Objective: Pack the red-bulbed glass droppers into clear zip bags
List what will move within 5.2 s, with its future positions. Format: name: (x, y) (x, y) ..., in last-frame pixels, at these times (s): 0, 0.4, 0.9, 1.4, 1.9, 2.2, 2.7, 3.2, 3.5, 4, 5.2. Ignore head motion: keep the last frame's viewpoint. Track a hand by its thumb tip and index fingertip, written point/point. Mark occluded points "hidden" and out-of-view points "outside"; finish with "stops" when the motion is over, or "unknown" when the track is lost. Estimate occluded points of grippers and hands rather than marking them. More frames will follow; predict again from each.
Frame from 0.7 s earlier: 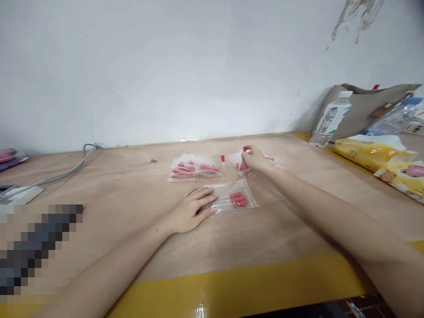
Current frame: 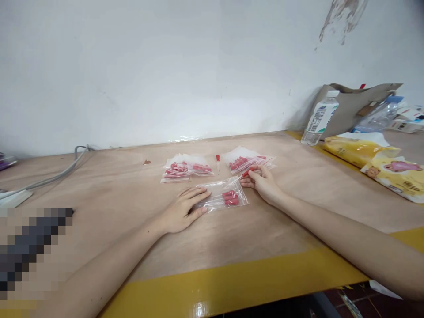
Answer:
red-bulbed glass dropper: (244, 176) (235, 185) (229, 191) (223, 191) hidden hidden hidden hidden hidden hidden hidden
red-bulbed glass dropper: (218, 162) (218, 162) (218, 162) (218, 162) (218, 162) (220, 167) (254, 157) (249, 173) (244, 177) (233, 188) hidden
right hand: (248, 173)/(252, 168) (240, 185)/(242, 182) (242, 190)/(241, 188) (235, 188)/(230, 190) (229, 162)/(226, 159) (219, 171)/(219, 159) (250, 159)/(257, 146) (246, 172)/(255, 165) (247, 173)/(253, 170) (239, 189)/(241, 185) (228, 188)/(233, 187)

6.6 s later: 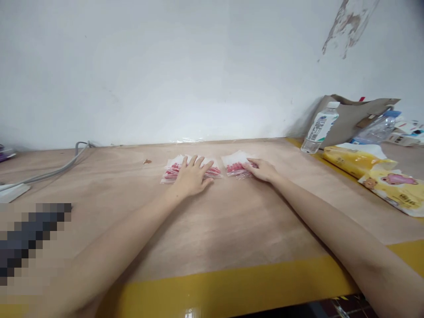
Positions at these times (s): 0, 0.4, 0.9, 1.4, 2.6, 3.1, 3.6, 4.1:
clear zip bag of droppers: (238, 163) (210, 166) (198, 168) (195, 167) (215, 171) stops
pile of filled zip bags: (189, 170) (165, 170) (141, 172) stops
pile of filled zip bags: (244, 165) (207, 169) (183, 171) (177, 169) stops
left hand: (213, 179)/(213, 164) (187, 177)/(189, 168) (191, 181)/(196, 171) (204, 178)/(207, 171) (208, 182)/(208, 184) (221, 180)/(222, 179) (226, 179)/(224, 183) (216, 179)/(214, 182)
right hand: (244, 164)/(248, 159) (204, 166)/(210, 164) (215, 168)/(214, 165) (208, 176)/(208, 178) (233, 178)/(230, 181) (228, 179)/(228, 182) (227, 179)/(228, 182) (232, 176)/(232, 180)

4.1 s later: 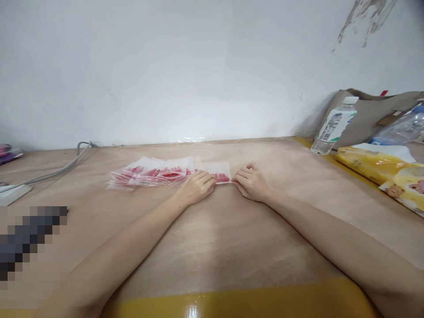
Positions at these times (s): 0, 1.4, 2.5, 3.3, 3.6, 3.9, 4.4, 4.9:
clear zip bag of droppers: (215, 173) (263, 164) (263, 164) (263, 164) (263, 164) (263, 164) (263, 164) hidden
clear zip bag of droppers: hidden (209, 172) (211, 173) (212, 173) (214, 173) (216, 175) (216, 173) (269, 165)
left hand: (216, 183)/(214, 185) (217, 178)/(219, 180) (217, 188)/(216, 184) (226, 181)/(223, 184) (212, 184)/(211, 185) (208, 184)/(204, 187) (202, 184)/(201, 168) (187, 176)/(192, 174)
right hand: (233, 180)/(234, 184) (233, 184)/(232, 174) (231, 178)/(227, 182) (231, 180)/(230, 183) (234, 180)/(232, 184) (235, 180)/(234, 186) (222, 183)/(210, 177) (280, 170)/(269, 164)

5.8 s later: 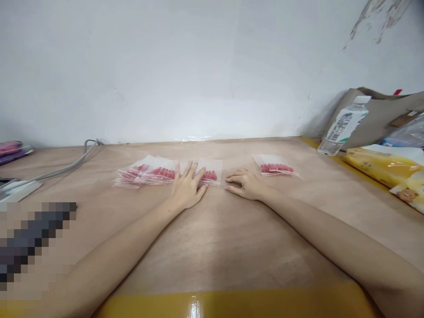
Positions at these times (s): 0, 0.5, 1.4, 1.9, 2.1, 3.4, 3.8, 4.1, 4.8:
clear zip bag of droppers: (210, 172) (215, 173) (217, 179) (218, 178) (217, 177) (222, 176) (222, 177) (222, 176) (219, 177)
left hand: (207, 184)/(206, 169) (222, 186)/(221, 179) (221, 192)/(222, 192) (229, 189)/(228, 191) (229, 190)/(227, 192) (215, 188)/(212, 191) (213, 188)/(210, 191) (213, 189)/(211, 191) (219, 188)/(220, 190)
right hand: (227, 188)/(225, 184) (231, 183)/(227, 183) (236, 189)/(230, 191) (233, 189)/(232, 192) (233, 190)/(231, 192) (222, 188)/(221, 188) (219, 185)/(222, 188) (236, 182)/(237, 185) (224, 185)/(225, 188)

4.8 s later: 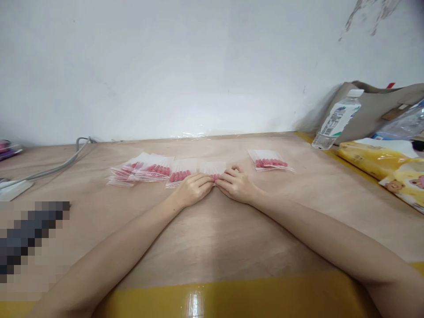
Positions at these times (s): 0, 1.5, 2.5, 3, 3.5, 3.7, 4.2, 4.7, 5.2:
clear zip bag of droppers: (213, 173) (262, 160) (265, 160) stops
clear zip bag of droppers: (182, 171) (204, 170) (208, 169) (207, 169) (208, 169) (208, 169) (207, 170) (207, 171) (231, 162)
left hand: (213, 184)/(214, 186) (211, 189)/(213, 173) (204, 183)/(210, 177) (217, 186)/(219, 178) (219, 178)/(219, 181) (215, 179)/(216, 182) (197, 180)/(194, 184) (201, 185)/(200, 180) (166, 180)/(167, 168)
right hand: (218, 181)/(219, 184) (258, 166)/(261, 165) (224, 177)/(225, 179) (222, 177)/(223, 179) (222, 178)/(224, 179) (224, 177)/(226, 179) (224, 177)/(226, 181) (212, 182)/(205, 169) (240, 164)/(224, 157)

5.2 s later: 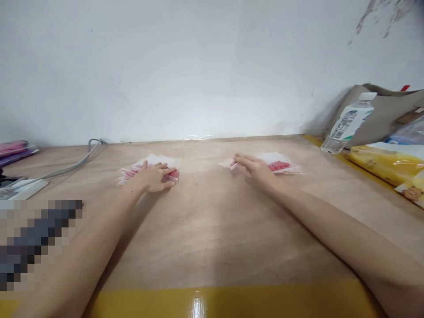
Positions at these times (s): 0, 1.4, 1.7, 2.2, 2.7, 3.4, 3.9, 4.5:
clear zip bag of droppers: (240, 164) (268, 163) stops
clear zip bag of droppers: (166, 170) (216, 172) (216, 174) (215, 173) (216, 172) (215, 172) (215, 173) (222, 171)
left hand: (174, 181)/(175, 169) (211, 187)/(217, 178) (212, 187)/(219, 182) (216, 188)/(220, 174) (227, 182)/(228, 184) (213, 182)/(213, 184) (205, 182)/(200, 186) (196, 174)/(194, 167)
right hand: (248, 167)/(232, 160) (232, 182)/(233, 184) (231, 187)/(229, 182) (231, 180)/(233, 182) (230, 182)/(231, 183) (232, 180)/(232, 183) (233, 181)/(234, 183) (235, 177)/(217, 173)

